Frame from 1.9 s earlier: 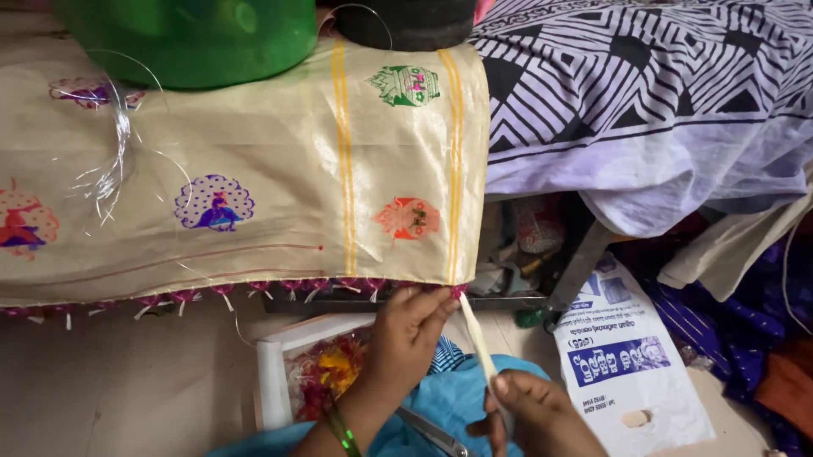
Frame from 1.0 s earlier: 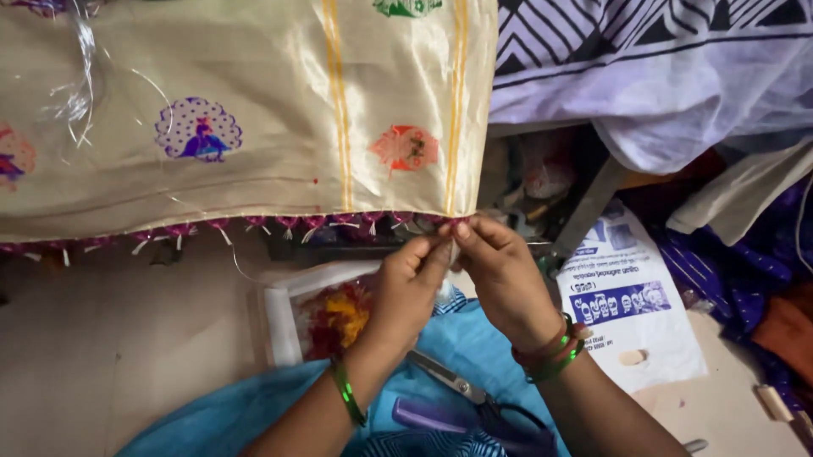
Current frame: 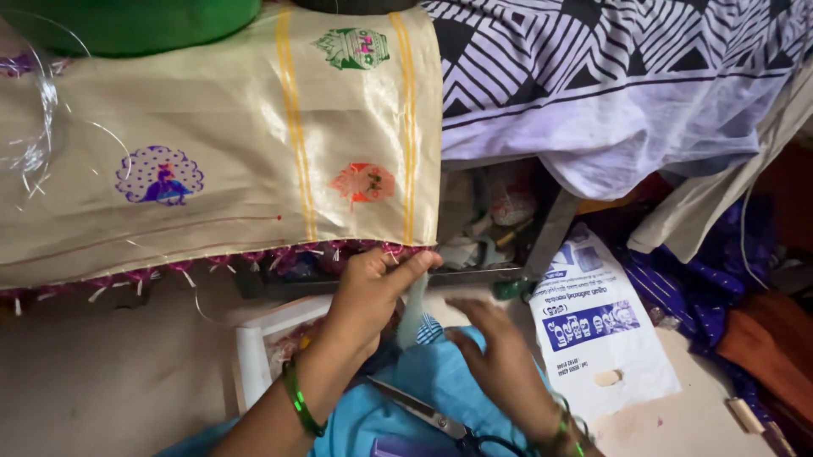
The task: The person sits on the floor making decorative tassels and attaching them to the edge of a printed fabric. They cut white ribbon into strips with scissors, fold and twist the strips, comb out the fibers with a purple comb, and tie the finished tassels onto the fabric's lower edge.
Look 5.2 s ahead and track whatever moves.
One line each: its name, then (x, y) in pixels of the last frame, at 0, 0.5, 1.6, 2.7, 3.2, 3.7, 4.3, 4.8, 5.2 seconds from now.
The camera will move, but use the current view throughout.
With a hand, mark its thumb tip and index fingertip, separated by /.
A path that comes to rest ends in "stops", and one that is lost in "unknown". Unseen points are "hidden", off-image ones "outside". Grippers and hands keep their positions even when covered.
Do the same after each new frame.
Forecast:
white fiber tassel: (413, 305) (416, 292) (405, 323) (420, 315) (426, 312) (460, 312) (414, 322) (435, 319) (423, 309)
purple comb: (409, 449) hidden (514, 277) (458, 454) stops
left hand: (426, 258)/(435, 263) (420, 246)/(437, 255) (420, 260)/(433, 270) (427, 300)/(441, 308) (426, 259)/(442, 272) (415, 265)/(427, 260) (417, 274)/(433, 274) (414, 271)/(427, 270) (421, 273)/(435, 281)
right hand: (444, 333)/(445, 305) (493, 419)/(473, 398) (502, 296)/(471, 262) (450, 287)/(439, 279) (446, 283)/(424, 303) (484, 301)/(462, 332) (411, 361)/(399, 383) (449, 363)/(444, 384) (432, 349)/(428, 338)

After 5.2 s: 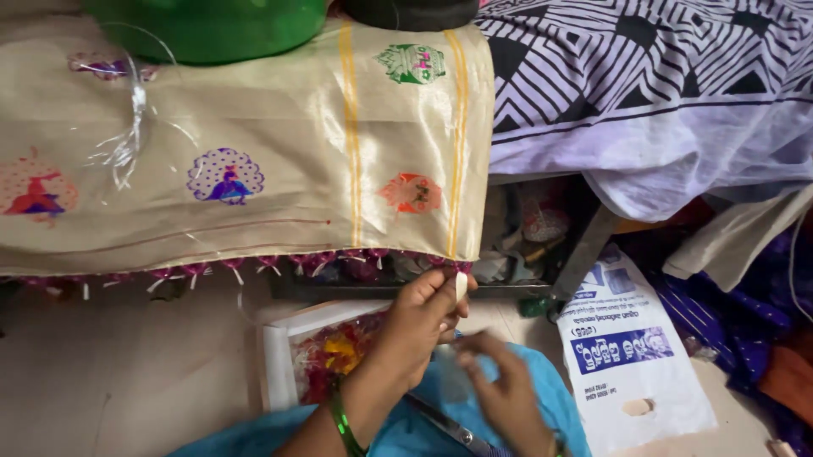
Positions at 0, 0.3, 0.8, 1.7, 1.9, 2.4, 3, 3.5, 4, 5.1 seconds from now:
white fiber tassel: (457, 317) (454, 307) (455, 295) (447, 309) (456, 310) (437, 318) (460, 326) (451, 328) (454, 323) (456, 283)
purple comb: outside outside outside outside outside (569, 397) (641, 358) (554, 302) (569, 333) hidden
left hand: (458, 281)/(471, 290) (451, 302)/(460, 317) (454, 270)/(467, 275) (459, 273)/(468, 281) (464, 270)/(476, 282) (456, 271)/(472, 281) (469, 280)/(486, 282) (464, 274)/(480, 285) (460, 275)/(472, 286) (456, 285)/(466, 292)
right hand: (463, 358)/(459, 347) (460, 266)/(442, 283) (454, 302)/(444, 302) (463, 350)/(473, 323) outside (568, 400)/(552, 381) (620, 353)/(605, 347) (573, 302)/(564, 268) (523, 333)/(498, 310) unknown

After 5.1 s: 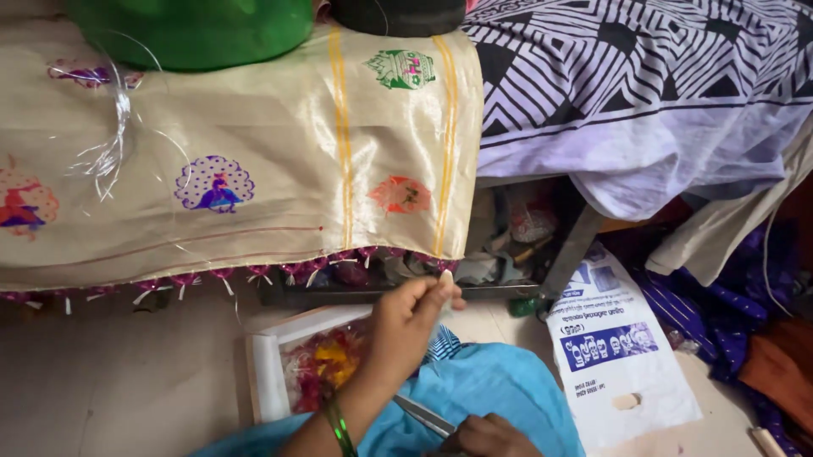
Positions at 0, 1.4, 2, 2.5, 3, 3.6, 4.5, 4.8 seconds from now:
white fiber tassel: (446, 284) (441, 316) (432, 316) (435, 293) (437, 292) (430, 295) (428, 298) (424, 301)
single silver thread: (234, 300) (234, 300) (234, 300) (228, 271) (440, 289) (521, 300) (455, 327) (474, 315)
left hand: (446, 286)/(456, 293) (447, 285)/(445, 285) (449, 276)/(454, 280) (446, 265)/(442, 263) (439, 284)/(447, 281) (420, 269)/(435, 271) (421, 267)/(436, 272) (417, 263)/(432, 267)

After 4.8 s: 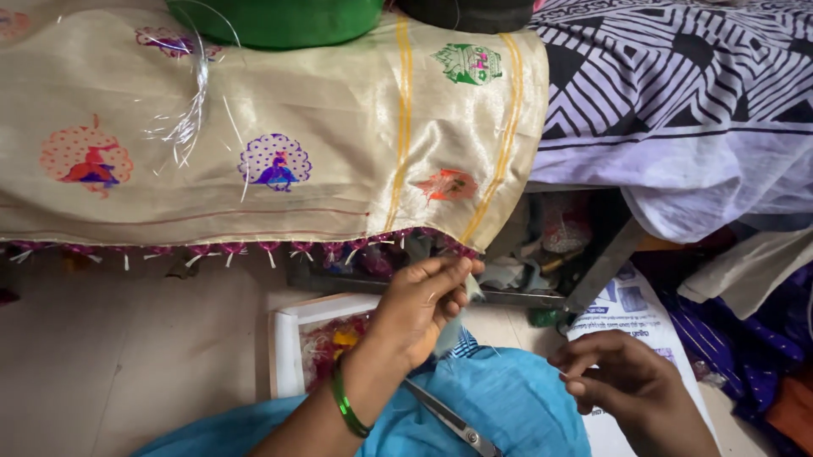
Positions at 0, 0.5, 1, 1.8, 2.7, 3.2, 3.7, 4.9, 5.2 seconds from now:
white fiber tassel: (465, 305) (447, 330) (437, 336) hidden hidden (467, 294) (471, 297) (481, 301) (471, 330)
single silver thread: (508, 324) (514, 294) (476, 265) (438, 258) (450, 278) (474, 276) (481, 290) (478, 277) (476, 271)
left hand: (463, 264)/(477, 270) (482, 281)/(484, 288) (473, 283)/(473, 283) (458, 284)/(457, 274) (457, 292)/(457, 286) (471, 292)/(474, 286) (477, 294)/(475, 285) (491, 305)/(479, 300) (483, 291)/(476, 297)
right hand: (571, 383)/(567, 352) (562, 340)/(552, 312) (503, 294)/(484, 283) (456, 251)/(454, 240) (459, 276)/(445, 262) (488, 291)/(492, 268) (531, 326)/(517, 315) (502, 286)/(492, 287) (499, 287)/(490, 291)

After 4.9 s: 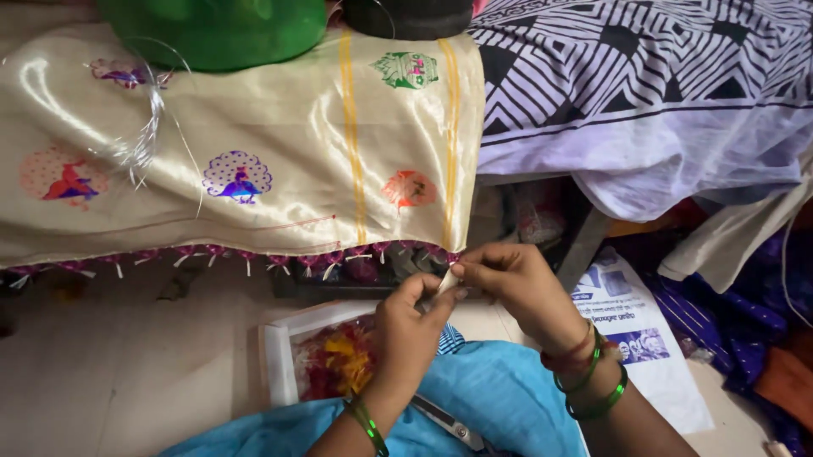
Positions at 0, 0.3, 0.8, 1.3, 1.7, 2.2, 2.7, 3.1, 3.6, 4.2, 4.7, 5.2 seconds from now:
white fiber tassel: (446, 287) (437, 315) (429, 311) (442, 297) (440, 309) (441, 312) (440, 308) (440, 319) (437, 319) (443, 322) (443, 326) (443, 318)
single silver thread: (453, 269) (450, 265) (437, 269) (434, 280) (430, 283) (446, 272) (446, 268) (447, 273) (459, 267) (456, 279) (434, 273) (451, 277)
left hand: (456, 290)/(446, 287) (443, 276)/(439, 283) (421, 264)/(413, 269) (413, 298)/(436, 324) (402, 368)/(406, 370) (440, 282)/(433, 272) (439, 272)/(435, 271) (446, 284)/(442, 283) (436, 299)/(431, 301) (461, 293)/(455, 285) (439, 283)/(437, 285) (450, 289)/(448, 289)
right hand: (462, 270)/(455, 273) (460, 271)/(452, 276) (458, 272)/(456, 277) (459, 270)/(457, 273) (459, 271)/(457, 273) (458, 274)/(456, 277) (456, 275)/(455, 273) (459, 274)/(462, 267) (480, 278)/(475, 263) (476, 288)/(466, 277) (455, 290)/(438, 270) (468, 281)/(462, 269)

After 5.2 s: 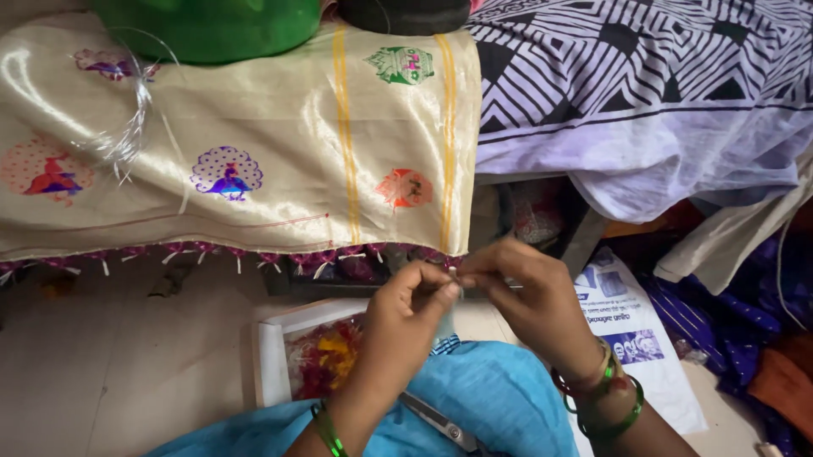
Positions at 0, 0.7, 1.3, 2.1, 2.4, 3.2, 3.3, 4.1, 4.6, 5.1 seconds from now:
white fiber tassel: (446, 317) (454, 304) (439, 316) (443, 311) (450, 312) (441, 307) (443, 311) (467, 285) (484, 280) (459, 280)
single silver thread: (455, 277) (461, 281) (458, 274) (468, 277) (463, 270) (505, 255) (507, 258) (496, 259) (465, 239) (465, 225)
left hand: (454, 288)/(451, 289) (462, 302)/(455, 290) (439, 281)/(438, 273) (463, 280)/(459, 275) (461, 279)/(461, 275) (440, 275)/(439, 279) (441, 276)/(440, 279) (454, 265)/(452, 268) (471, 259)/(465, 253) (454, 258)/(449, 261)
right hand: (472, 281)/(466, 269) (470, 291)/(465, 291) (483, 285)/(470, 271) (481, 300)/(475, 287) (472, 274)/(474, 248) (573, 232)/(594, 218) (576, 239)/(583, 227) (536, 260)/(540, 237) (495, 259)/(476, 233) (489, 218)/(485, 197)

